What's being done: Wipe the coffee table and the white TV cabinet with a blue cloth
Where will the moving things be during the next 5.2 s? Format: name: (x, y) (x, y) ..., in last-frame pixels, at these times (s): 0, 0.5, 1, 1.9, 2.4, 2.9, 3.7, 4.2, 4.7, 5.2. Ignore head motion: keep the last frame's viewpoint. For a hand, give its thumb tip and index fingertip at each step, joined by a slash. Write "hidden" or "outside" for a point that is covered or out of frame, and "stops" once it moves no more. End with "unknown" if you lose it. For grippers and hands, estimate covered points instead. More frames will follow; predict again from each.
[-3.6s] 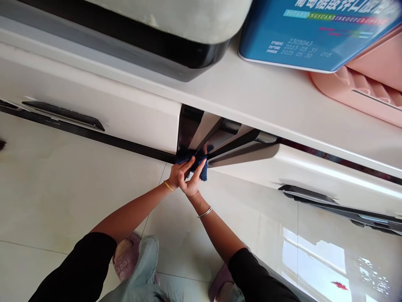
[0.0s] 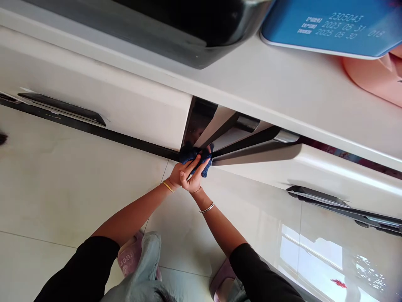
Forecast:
dark blue cloth: hidden (192, 161) (194, 161) (192, 158) (185, 164) (184, 160) (185, 162) (188, 162) (190, 161) (181, 169)

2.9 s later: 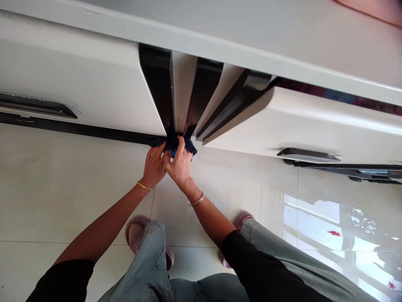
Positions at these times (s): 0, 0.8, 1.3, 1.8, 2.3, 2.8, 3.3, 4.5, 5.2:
dark blue cloth: (174, 145) (175, 147) (178, 147) (180, 145) (172, 154) (165, 159) (167, 171) (172, 167) (167, 159)
left hand: (168, 157)/(171, 151) (169, 159)/(173, 153) (169, 160)/(174, 151) (168, 161)/(176, 151) (167, 165)/(172, 153) (162, 172)/(162, 168) (159, 158)/(156, 156) (166, 162)/(164, 164) (157, 156)/(156, 152)
right hand: (171, 153)/(178, 136) (174, 159)/(178, 136) (175, 160)/(174, 139) (184, 157)/(173, 147) (170, 168)/(171, 157) (169, 170)/(169, 168) (177, 165)/(180, 156) (185, 164)/(179, 151) (180, 167)/(175, 152)

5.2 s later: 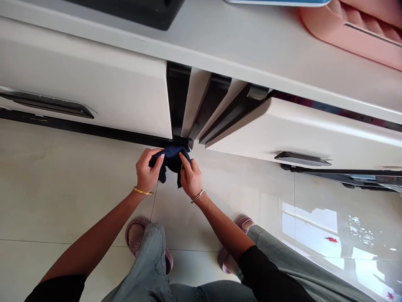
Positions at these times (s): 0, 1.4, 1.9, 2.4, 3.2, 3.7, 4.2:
dark blue cloth: (171, 160) (175, 157) (175, 145) (141, 150) (175, 147) (132, 141) (138, 141)
left hand: (163, 156)/(162, 153) (164, 162)/(169, 159) (161, 158)/(170, 150) (148, 166)/(146, 153) (163, 151)/(169, 149) (121, 145)/(125, 142) (131, 149)/(130, 137)
right hand: (183, 168)/(179, 154) (174, 172)/(170, 158) (170, 161)/(167, 149) (149, 162)/(145, 156) (171, 158)/(171, 154) (133, 153)/(124, 145) (148, 149)/(133, 145)

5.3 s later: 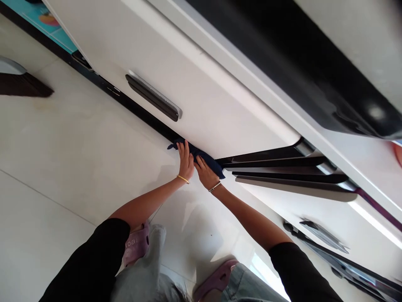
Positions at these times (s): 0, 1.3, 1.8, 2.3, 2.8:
dark blue cloth: (198, 156) (135, 107) (140, 111) (148, 118) (150, 122)
left hand: (190, 154)/(184, 140) (116, 92)/(108, 80) (128, 103)/(121, 92) (127, 106)/(126, 99) (123, 105)/(120, 99)
right hand: (199, 169)/(191, 161) (133, 117)/(125, 113) (145, 132)/(135, 120) (156, 139)/(149, 131) (152, 138)/(144, 129)

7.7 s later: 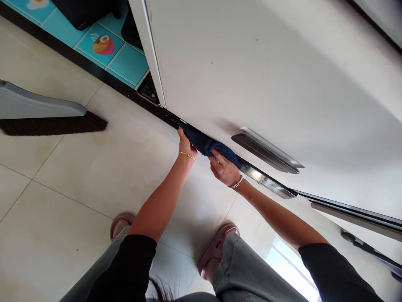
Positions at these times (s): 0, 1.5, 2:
left hand: (181, 129)/(194, 125) (180, 128)/(192, 124) (175, 124)/(185, 128)
right hand: (213, 163)/(205, 156) (202, 155)/(194, 148) (212, 160)/(203, 154)

